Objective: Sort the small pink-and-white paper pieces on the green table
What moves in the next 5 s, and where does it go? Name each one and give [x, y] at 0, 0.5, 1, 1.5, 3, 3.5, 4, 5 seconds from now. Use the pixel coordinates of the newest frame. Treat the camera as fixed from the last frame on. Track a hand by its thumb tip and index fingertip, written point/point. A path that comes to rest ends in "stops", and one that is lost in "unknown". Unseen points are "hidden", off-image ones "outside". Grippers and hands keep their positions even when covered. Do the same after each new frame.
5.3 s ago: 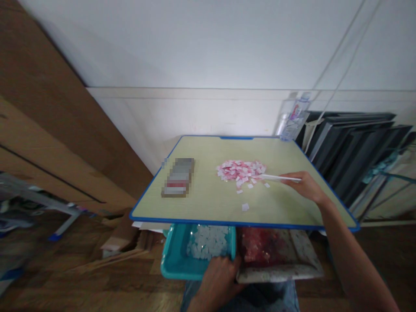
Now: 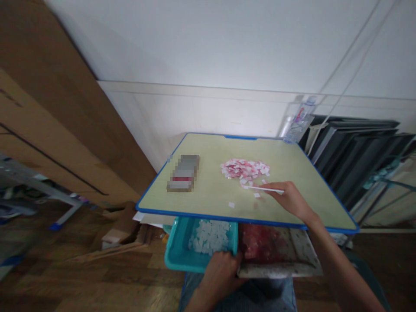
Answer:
white flat scraper card: [266, 189] [272, 189] [272, 190] [275, 189] [266, 193] [259, 201] [245, 201] [258, 195]
left hand: [247, 278]/[240, 263] [247, 278]/[240, 262] [245, 279]/[240, 261] [247, 278]/[239, 263] [247, 278]/[240, 262] [246, 279]/[240, 262] [247, 279]/[242, 257] [247, 281]/[242, 254]
right hand: [266, 192]/[259, 189] [274, 191]/[267, 189] [274, 193]/[267, 190] [279, 193]/[273, 194] [268, 197]/[263, 197] [262, 205]/[255, 204] [248, 205]/[244, 208] [261, 200]/[258, 201]

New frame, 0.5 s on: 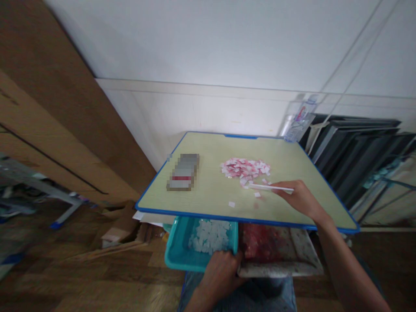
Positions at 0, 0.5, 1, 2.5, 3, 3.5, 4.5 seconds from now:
white flat scraper card: [273, 188] [273, 189] [276, 189] [266, 192] [259, 200] [245, 201] [258, 194]
left hand: [247, 277]/[240, 261] [245, 278]/[240, 260] [247, 277]/[239, 262] [247, 277]/[240, 261] [246, 278]/[240, 261] [247, 278]/[242, 256] [247, 280]/[242, 253]
right hand: [274, 191]/[267, 188] [275, 192]/[267, 190] [279, 193]/[273, 193] [269, 196]/[263, 196] [263, 204]/[256, 204] [248, 205]/[244, 207] [262, 199]/[258, 200]

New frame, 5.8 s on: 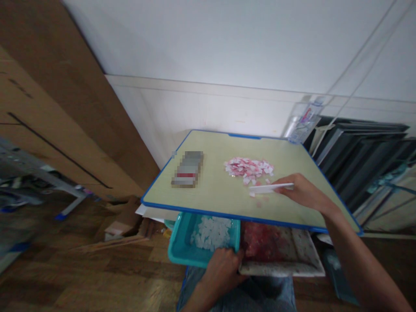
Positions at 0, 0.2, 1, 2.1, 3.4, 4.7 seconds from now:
white flat scraper card: [270, 187] [270, 187] [269, 182] [251, 187] [241, 197] [286, 186]
right hand: [277, 189]/[269, 188] [275, 190]/[267, 188] [276, 184]/[271, 187] [256, 189]/[248, 190] [246, 203]/[250, 209] [289, 192]/[285, 191]

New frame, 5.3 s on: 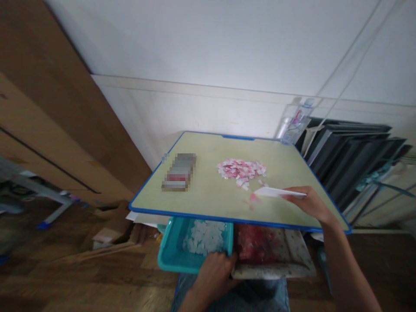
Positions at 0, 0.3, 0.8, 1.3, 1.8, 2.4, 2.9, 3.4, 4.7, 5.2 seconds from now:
white flat scraper card: [279, 192] [284, 188] [294, 188] [293, 188] [312, 212] [247, 202] [244, 200] [236, 211] [271, 182] [268, 185]
right hand: [285, 196]/[281, 195] [289, 193]/[286, 193] [298, 194]/[295, 194] [298, 193]/[295, 194] [315, 218]/[309, 219] [250, 205]/[245, 207] [249, 206]/[250, 212] [243, 214]/[243, 220] [276, 184]/[269, 186] [270, 191]/[264, 192]

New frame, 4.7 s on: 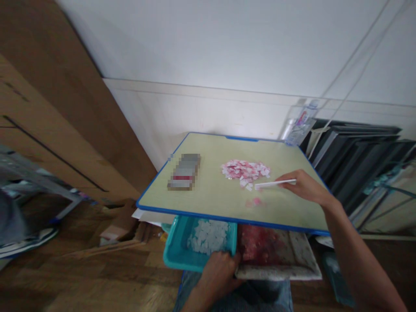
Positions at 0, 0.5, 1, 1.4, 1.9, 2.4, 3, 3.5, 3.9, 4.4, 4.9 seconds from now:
white flat scraper card: [275, 183] [272, 186] [231, 204] [234, 202] [231, 209] [268, 204] [239, 221] [275, 195] [262, 200] [237, 213] [238, 215]
right hand: [281, 186]/[273, 187] [274, 191]/[268, 193] [235, 203]/[228, 205] [239, 205]/[233, 206] [235, 211]/[229, 213] [267, 211]/[263, 210] [242, 221]/[234, 220] [276, 199]/[271, 197] [265, 203]/[257, 201] [241, 213]/[232, 212] [239, 216]/[231, 217]

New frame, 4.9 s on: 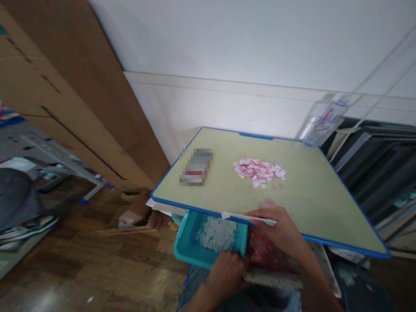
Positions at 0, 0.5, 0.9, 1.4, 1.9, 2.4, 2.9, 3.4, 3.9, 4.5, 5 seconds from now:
white flat scraper card: [252, 218] [268, 214] [290, 191] [289, 194] [263, 208] [246, 207] [277, 187] [239, 215] [278, 191] [287, 200] [290, 201]
right hand: [253, 219]/[244, 219] [270, 216]/[261, 213] [294, 195]/[288, 194] [295, 199]/[289, 199] [265, 209]/[256, 211] [250, 210]/[243, 210] [278, 194]/[273, 192] [243, 216]/[234, 216] [280, 195]/[274, 193] [289, 202]/[282, 199] [295, 203]/[286, 202]

